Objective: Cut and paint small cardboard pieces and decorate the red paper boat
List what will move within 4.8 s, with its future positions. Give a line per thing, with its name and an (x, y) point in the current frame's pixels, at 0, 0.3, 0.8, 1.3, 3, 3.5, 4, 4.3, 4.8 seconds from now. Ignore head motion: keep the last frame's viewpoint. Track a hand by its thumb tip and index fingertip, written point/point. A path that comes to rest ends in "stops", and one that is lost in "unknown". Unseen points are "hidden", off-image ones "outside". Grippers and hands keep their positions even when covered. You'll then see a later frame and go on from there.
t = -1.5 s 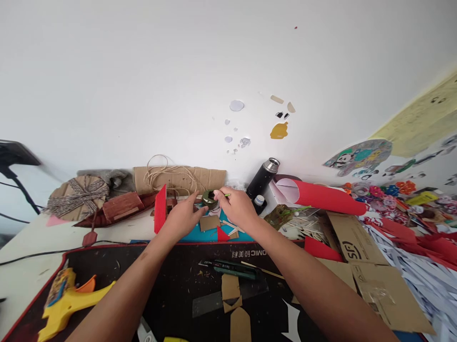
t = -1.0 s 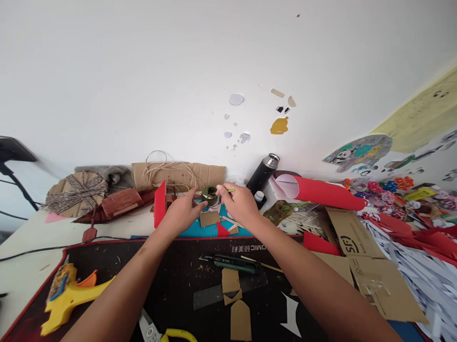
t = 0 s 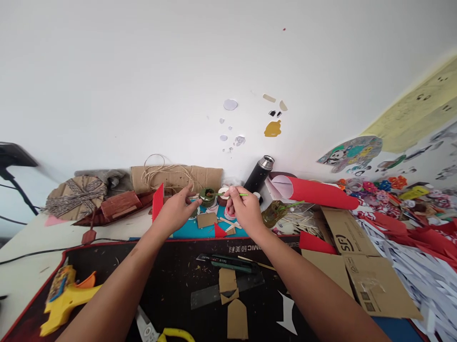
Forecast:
green-handled paintbrush: (230, 195) (232, 195) (233, 196) (242, 200) (260, 255) (259, 258) (266, 262) (269, 275) (266, 273)
left hand: (199, 199)/(193, 184) (199, 198)/(192, 183) (198, 199)/(192, 184) (193, 196)/(187, 179) (199, 212)/(194, 192) unknown
right hand: (230, 186)/(223, 198) (232, 186)/(225, 198) (234, 187)/(226, 199) (249, 190)/(236, 201) (285, 236)/(272, 251) (294, 236)/(282, 254) (294, 238)/(288, 260) (294, 248)/(291, 271) (291, 253)/(284, 271)

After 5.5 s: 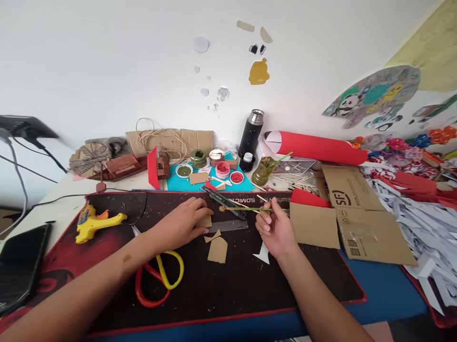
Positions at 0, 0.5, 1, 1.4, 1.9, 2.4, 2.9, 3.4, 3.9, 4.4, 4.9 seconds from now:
green-handled paintbrush: (250, 210) (251, 211) (253, 210) (262, 215) (277, 216) (273, 228) (243, 226) (242, 228) (245, 230) stops
house-shaped cardboard piece: (205, 221) (201, 219) (198, 216) (198, 216) (198, 216) (198, 216) (198, 216) (199, 218) (185, 228) (183, 227) (181, 227)
left hand: (206, 227)/(213, 216) (217, 232)/(217, 230) (222, 235)/(219, 239) (222, 238)/(222, 242) (271, 239)/(270, 240) (241, 230)/(242, 224) (177, 271)/(185, 274) (187, 236)/(196, 223) (190, 232)/(200, 222) (205, 230)/(203, 229) (203, 229)/(198, 235)
right hand: (272, 195)/(266, 209) (273, 198)/(268, 212) (281, 198)/(274, 212) (292, 202)/(286, 217) (314, 202)/(308, 220) (308, 215)/(303, 231) (270, 208)/(268, 224) (265, 210)/(263, 225) (270, 214)/(267, 229) (273, 214)/(269, 230) (274, 215)/(268, 232)

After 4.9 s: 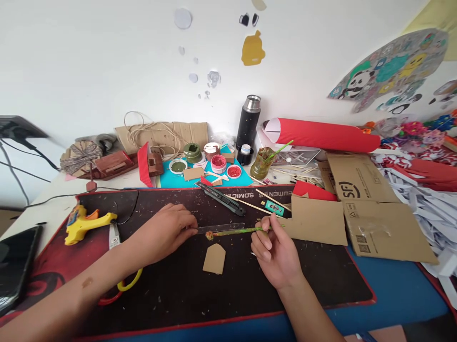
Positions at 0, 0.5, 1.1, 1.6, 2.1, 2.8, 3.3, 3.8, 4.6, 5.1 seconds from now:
green-handled paintbrush: (241, 231) (241, 232) (240, 235) (235, 236) (237, 235) (238, 237) (229, 225) (226, 221) (228, 223) (231, 224)
house-shaped cardboard piece: (214, 259) (214, 259) (214, 259) (214, 259) (214, 259) (210, 234) (198, 228) stops
clear plastic ruler: (218, 229) (228, 201) (219, 205) stops
left hand: (196, 227)/(192, 234) (219, 197)/(217, 199) (209, 267)/(216, 245) (208, 222)/(211, 212) (211, 221)/(214, 217) (214, 242)/(212, 225) (197, 235)/(198, 219) stops
right hand: (271, 212)/(266, 230) (273, 213)/(266, 231) (271, 212)/(265, 233) (263, 213)/(260, 232) (268, 211)/(262, 232) (266, 209)/(263, 232) (253, 205)/(246, 224) (235, 208)/(229, 223) (236, 207)/(234, 227) (239, 206)/(237, 227)

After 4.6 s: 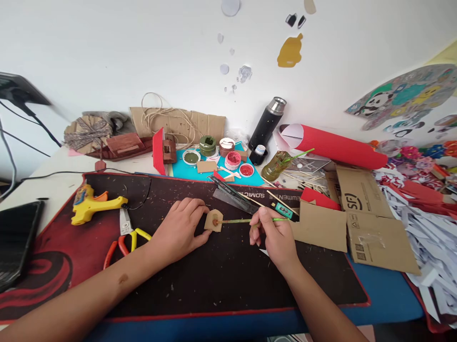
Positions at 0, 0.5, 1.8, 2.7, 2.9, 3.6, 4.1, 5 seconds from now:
green-handled paintbrush: (248, 220) (251, 221) (259, 220) (250, 216) (250, 223) (252, 212) (257, 220) (258, 229)
right hand: (260, 206)/(251, 225) (263, 206)/(255, 225) (274, 208)/(263, 225) (258, 206)/(250, 223) (261, 208)/(253, 228) (259, 201)/(251, 218) (268, 209)/(259, 227) (269, 215)/(261, 235)

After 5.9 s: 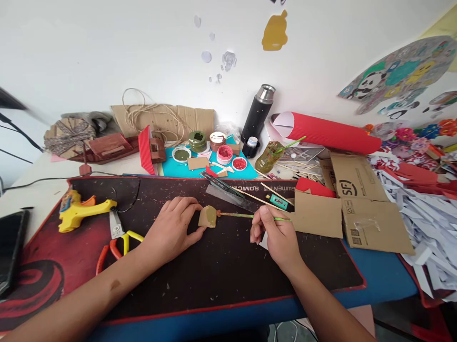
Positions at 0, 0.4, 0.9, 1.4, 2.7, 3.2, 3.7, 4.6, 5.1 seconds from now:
green-handled paintbrush: (251, 217) (249, 225) (251, 222) (250, 224) (262, 222) (263, 221) (271, 220) (255, 221) (249, 221)
house-shaped cardboard piece: (208, 217) (208, 216) (208, 216) (208, 216) (214, 219) (214, 219) (218, 221) (211, 215) (210, 214)
left hand: (203, 223)/(202, 211) (203, 223)/(202, 211) (203, 223)/(202, 211) (203, 223)/(201, 211) (195, 220)/(208, 202) (204, 219)/(205, 216) (201, 223)/(226, 211) (206, 220)/(209, 210) (206, 221)/(207, 211)
right hand: (261, 205)/(254, 225) (258, 211)/(252, 233) (261, 209)/(255, 230) (260, 211)/(254, 231) (278, 209)/(266, 227) (281, 209)/(267, 226) (294, 209)/(279, 225) (272, 208)/(259, 227) (257, 209)/(250, 229)

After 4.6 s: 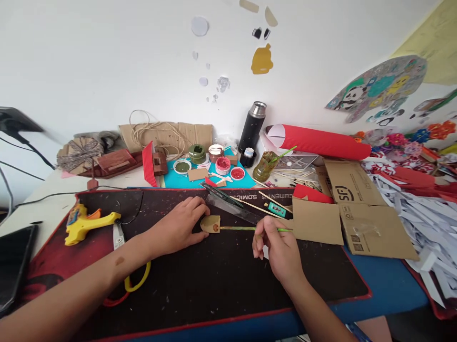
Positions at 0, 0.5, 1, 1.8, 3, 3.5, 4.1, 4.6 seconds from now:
green-handled paintbrush: (251, 228) (246, 229) (249, 229) (247, 219) (250, 230) (246, 221) (248, 227) (247, 230)
right hand: (267, 215)/(257, 235) (253, 216)/(247, 237) (255, 217)/(249, 237) (254, 208)/(247, 227) (257, 220)/(251, 242) (250, 213)/(243, 230) (255, 218)/(249, 237) (253, 222)/(247, 241)

